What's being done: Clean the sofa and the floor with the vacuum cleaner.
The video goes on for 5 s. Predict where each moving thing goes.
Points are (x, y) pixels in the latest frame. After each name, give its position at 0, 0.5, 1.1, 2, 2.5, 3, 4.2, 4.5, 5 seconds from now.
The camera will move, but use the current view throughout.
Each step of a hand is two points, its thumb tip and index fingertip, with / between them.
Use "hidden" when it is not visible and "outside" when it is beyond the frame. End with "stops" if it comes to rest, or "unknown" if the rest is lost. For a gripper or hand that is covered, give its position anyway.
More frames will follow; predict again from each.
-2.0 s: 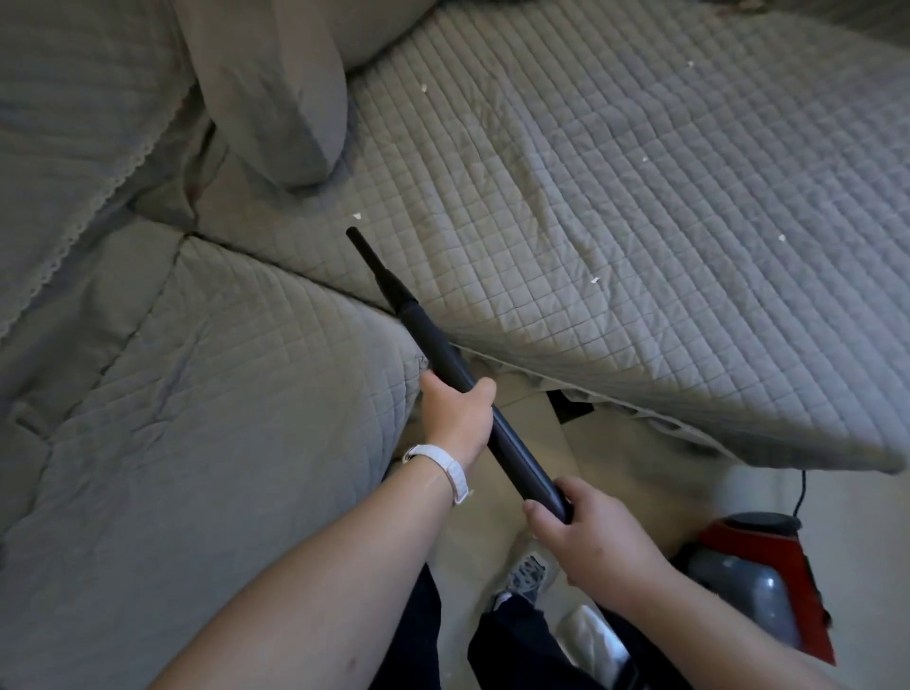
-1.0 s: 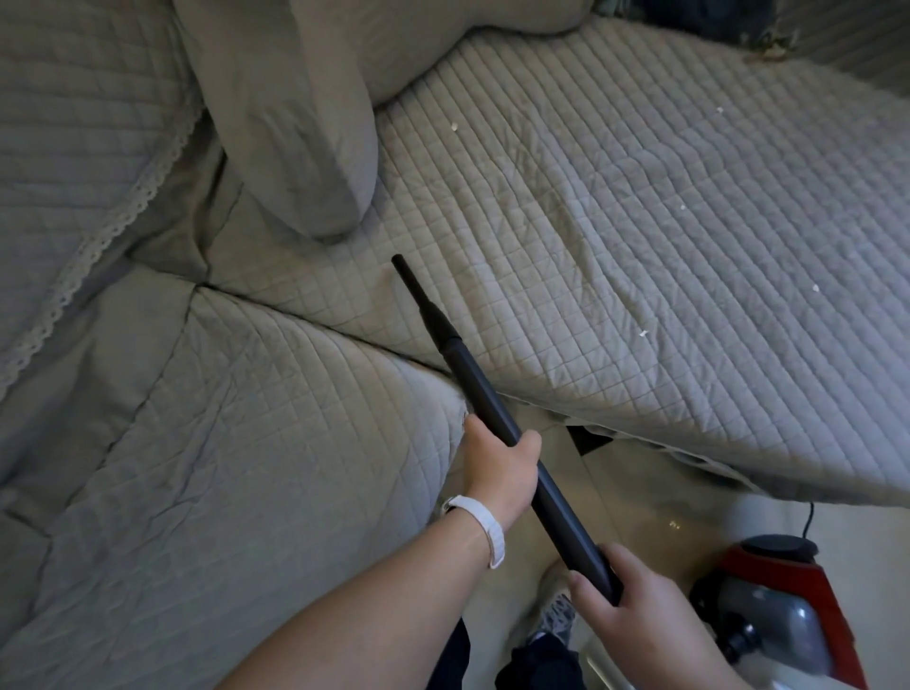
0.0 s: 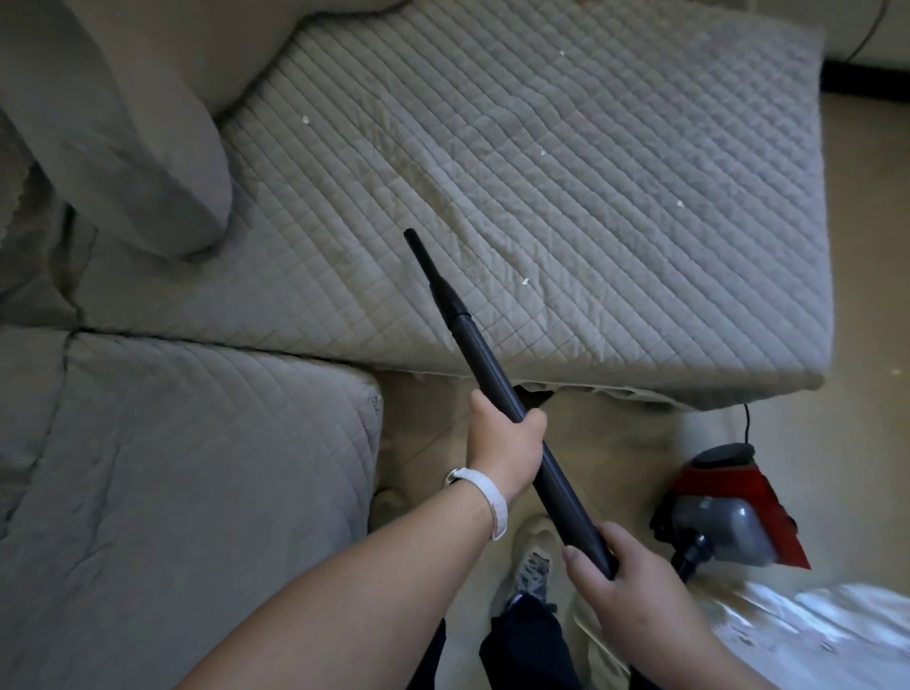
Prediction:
black vacuum wand with crevice nozzle: (509, 403) (613, 478) (617, 481) (739, 420) (824, 414) (789, 395) (668, 229) (655, 235) (673, 288)
left hand: (534, 408)/(511, 403) (632, 491)/(600, 469) (633, 496)/(603, 476) (747, 443)/(714, 415) (825, 436)/(787, 399) (791, 407)/(757, 375) (681, 247)/(656, 228) (670, 246)/(640, 232) (693, 297)/(655, 279)
right hand: (562, 551)/(571, 557) (662, 664)/(667, 671) (656, 655)/(666, 675) (762, 577)/(756, 599) (835, 565)/(839, 580) (807, 521)/(813, 538) (707, 330)/(711, 337) (696, 336)/(706, 330) (728, 397)/(737, 391)

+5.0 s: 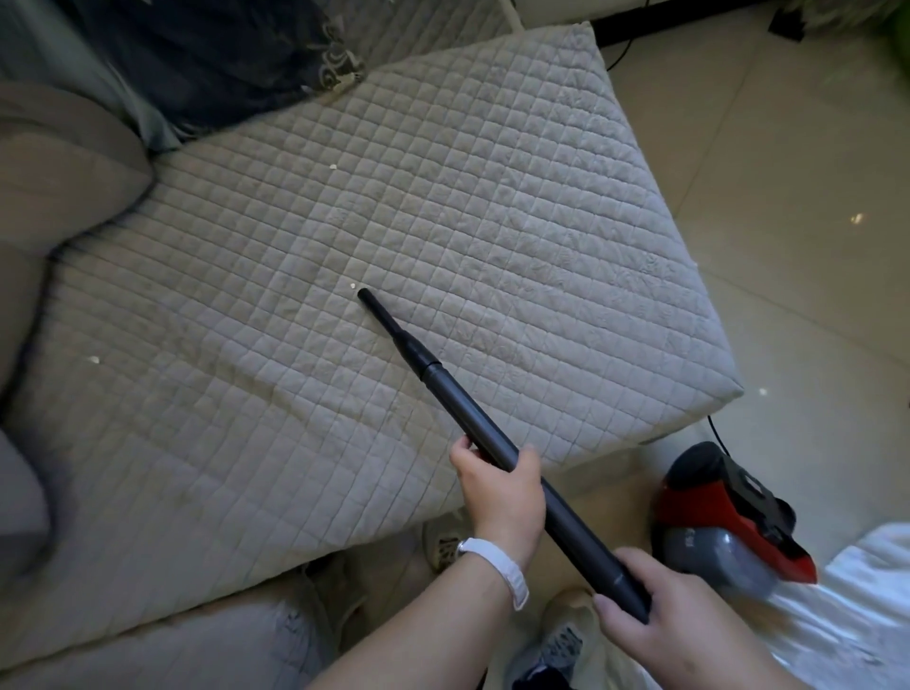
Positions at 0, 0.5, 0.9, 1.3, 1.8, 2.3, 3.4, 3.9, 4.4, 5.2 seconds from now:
black vacuum wand with crevice nozzle: (500, 451) (480, 442) (438, 374) (401, 308) (444, 283) (456, 252) (245, 408) (196, 404) (126, 418) (178, 681)
left hand: (528, 445)/(486, 431) (508, 437)/(470, 424) (468, 369)/(431, 359) (428, 302)/(397, 298) (467, 281)/(434, 281) (476, 252)/(438, 254) (272, 392)/(247, 400) (227, 389)/(202, 399) (161, 396)/(149, 409) (197, 631)/(191, 657)
right hand: (586, 603)/(598, 579) (560, 583)/(577, 575) (505, 504)/(523, 490) (453, 418)/(472, 408) (502, 379)/(523, 383) (531, 337)/(547, 340) (340, 463)/(366, 447) (287, 460)/(314, 447) (253, 431)/(273, 413) (339, 580)/(338, 561)

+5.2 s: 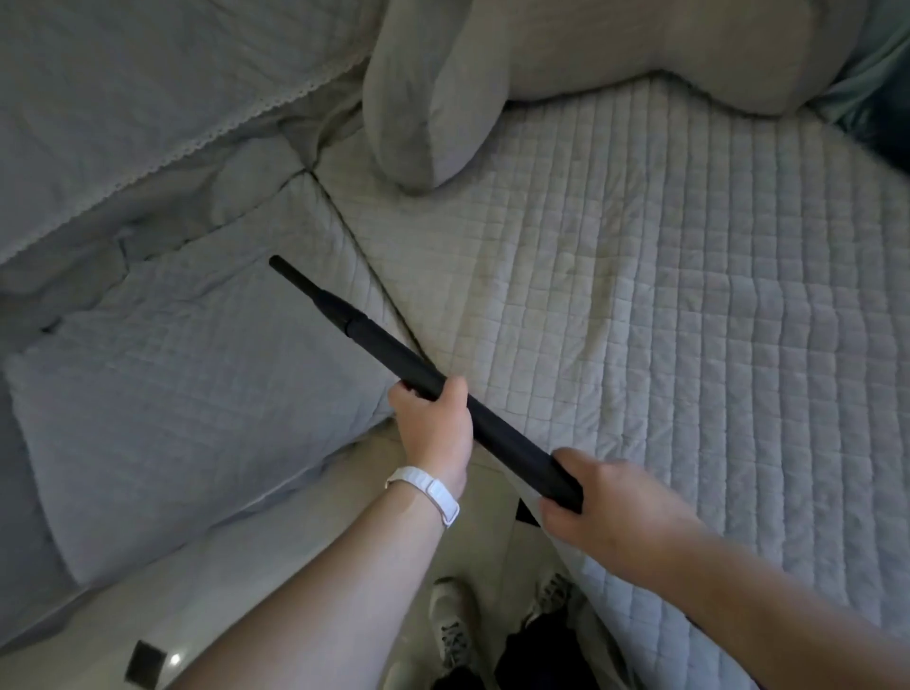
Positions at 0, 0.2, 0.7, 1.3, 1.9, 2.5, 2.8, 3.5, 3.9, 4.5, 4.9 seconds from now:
black vacuum wand with crevice nozzle: (427, 381) (362, 409) (291, 513) (331, 617) outside outside outside outside outside outside outside
left hand: (456, 376)/(431, 374) (396, 399)/(371, 399) (327, 507)/(314, 497) (365, 608)/(351, 596) outside outside outside outside outside outside outside
right hand: (540, 498)/(553, 490) (473, 526)/(487, 513) (385, 650)/(405, 625) outside outside outside outside outside outside outside outside

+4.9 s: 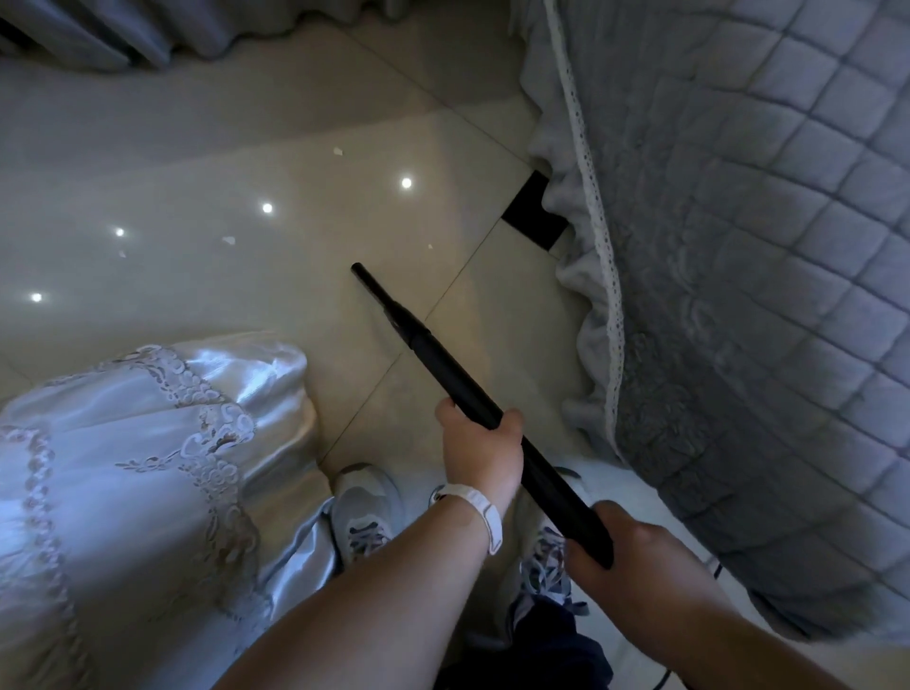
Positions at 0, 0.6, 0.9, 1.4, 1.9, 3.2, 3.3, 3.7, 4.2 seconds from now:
black vacuum wand with crevice nozzle: (479, 408) (549, 405) (527, 390) (492, 348) (449, 269) (351, 303) (343, 306) (326, 302) (311, 283)
left hand: (509, 407)/(464, 393) (574, 408)/(538, 388) (549, 393)/(516, 380) (517, 349)/(483, 345) (477, 274)/(454, 279) (386, 303)/(372, 319) (378, 306)/(366, 323) (360, 297)/(349, 314) (344, 282)/(333, 300)
right hand: (565, 535)/(593, 544) (613, 546)/(637, 566) (604, 524)/(631, 543) (566, 466)/(587, 477) (511, 371)/(528, 383) (430, 375)/(457, 374) (423, 376)/(449, 376) (400, 371)/(430, 369) (383, 355)/(411, 357)

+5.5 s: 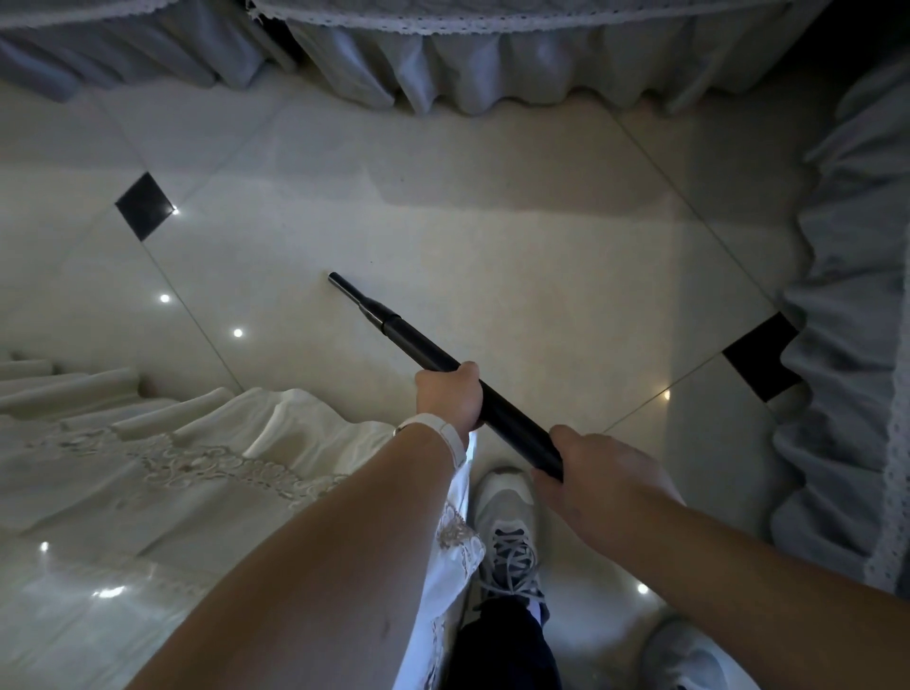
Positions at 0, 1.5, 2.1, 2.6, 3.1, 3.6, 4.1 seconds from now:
black vacuum wand with crevice nozzle: (446, 370) outside hidden hidden hidden hidden hidden
left hand: (472, 372)/(460, 378) outside unknown
right hand: (530, 457)/(555, 457) outside unknown

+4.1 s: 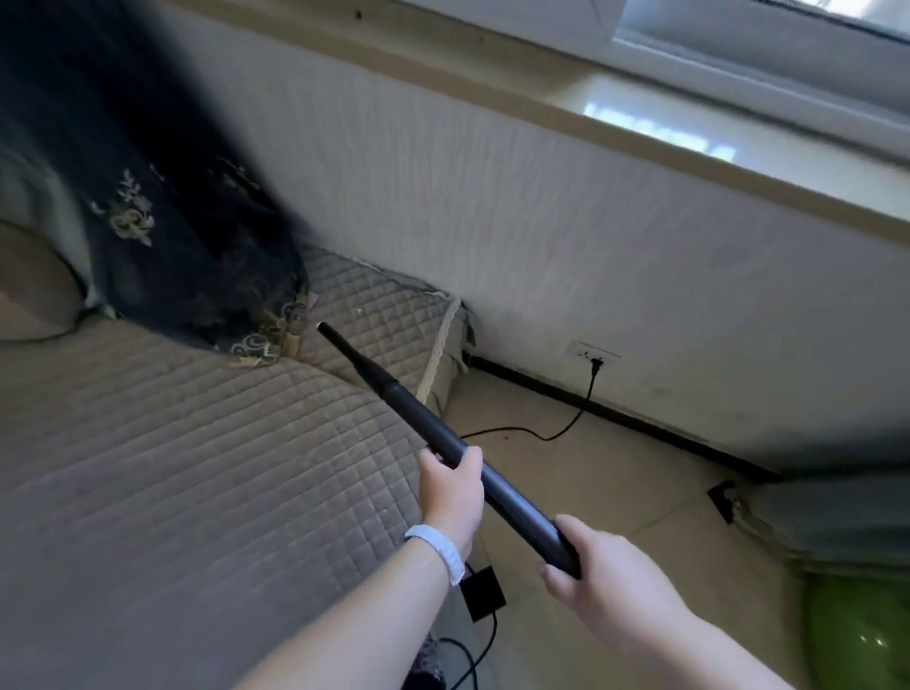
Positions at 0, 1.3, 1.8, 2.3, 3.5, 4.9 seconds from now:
black vacuum wand with crevice nozzle: (448, 445) (491, 357) (476, 350) (479, 343) (656, 453) outside
left hand: (471, 450)/(456, 452) (506, 357)/(496, 367) (489, 351)/(481, 359) (493, 343)/(481, 352) (708, 496)/(661, 483) outside
right hand: (544, 566)/(565, 555) (563, 402)/(564, 398) (544, 394)/(552, 392) (554, 391)/(558, 387) outside/(834, 673) unknown

